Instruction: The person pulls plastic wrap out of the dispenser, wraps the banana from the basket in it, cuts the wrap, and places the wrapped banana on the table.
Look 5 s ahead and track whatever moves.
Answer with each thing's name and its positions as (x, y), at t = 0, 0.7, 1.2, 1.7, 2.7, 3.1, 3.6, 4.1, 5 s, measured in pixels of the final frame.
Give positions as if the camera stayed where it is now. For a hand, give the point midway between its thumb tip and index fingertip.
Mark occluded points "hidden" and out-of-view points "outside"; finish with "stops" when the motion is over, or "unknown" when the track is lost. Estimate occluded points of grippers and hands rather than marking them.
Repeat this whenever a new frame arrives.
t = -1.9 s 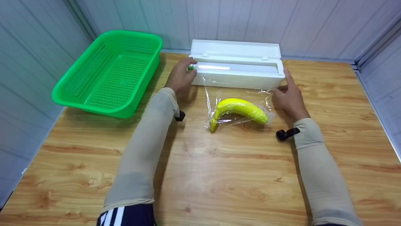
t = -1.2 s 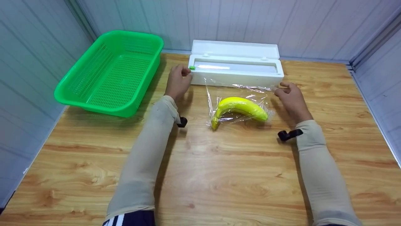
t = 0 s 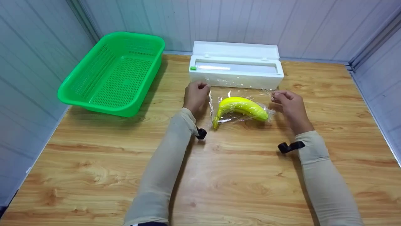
left hand: (208, 85) (208, 88) (210, 89) (210, 87) (208, 86) (214, 87) (220, 94) (219, 94) (219, 90)
right hand: (271, 92) (275, 90) (276, 90) (280, 89) (283, 89) (282, 90) (282, 91) (280, 92) (255, 96)

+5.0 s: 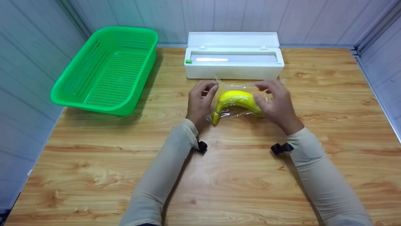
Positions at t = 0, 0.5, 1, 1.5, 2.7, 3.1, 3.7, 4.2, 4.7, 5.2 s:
left hand: (215, 84) (214, 84) (216, 88) (219, 93) (225, 102) (228, 103) (224, 102) (224, 100) (230, 98) (228, 92)
right hand: (254, 88) (241, 97) (243, 94) (244, 93) (244, 94) (244, 93) (239, 96) (242, 94) (242, 92) (243, 91)

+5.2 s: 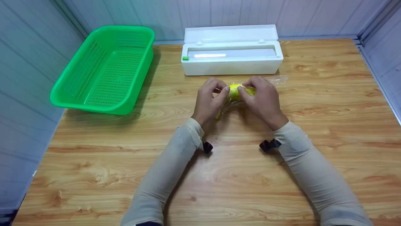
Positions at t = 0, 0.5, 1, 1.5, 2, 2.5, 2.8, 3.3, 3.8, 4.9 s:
sheet of clear plastic wrap: (236, 92) (238, 91) (238, 92) (239, 91) (239, 91) (240, 91) (239, 91) (242, 88) stops
left hand: (225, 88) (233, 96) (235, 96) (229, 90) (230, 86) (233, 84) (230, 83) (236, 80) (235, 73) (239, 80)

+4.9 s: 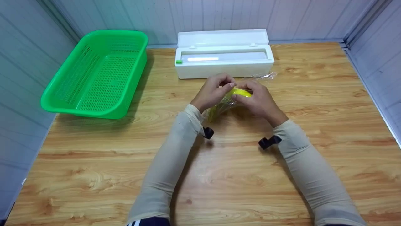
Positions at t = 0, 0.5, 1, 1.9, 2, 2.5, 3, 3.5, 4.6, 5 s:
left hand: (232, 83) (234, 92) (233, 98) (228, 97) (227, 97) (229, 96) (230, 95) (230, 95) (233, 91) (233, 93)
right hand: (233, 92) (234, 92) (235, 93) (259, 77) (260, 81) (262, 88) (257, 96) (252, 100) (244, 95) (243, 98)

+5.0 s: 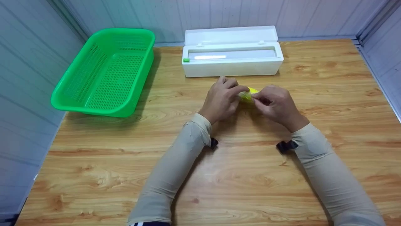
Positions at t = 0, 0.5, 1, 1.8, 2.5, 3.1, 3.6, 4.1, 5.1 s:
right hand: (252, 97) (253, 99) (257, 96) (267, 101) (271, 102) (267, 109) (271, 105) (272, 102) (272, 100)

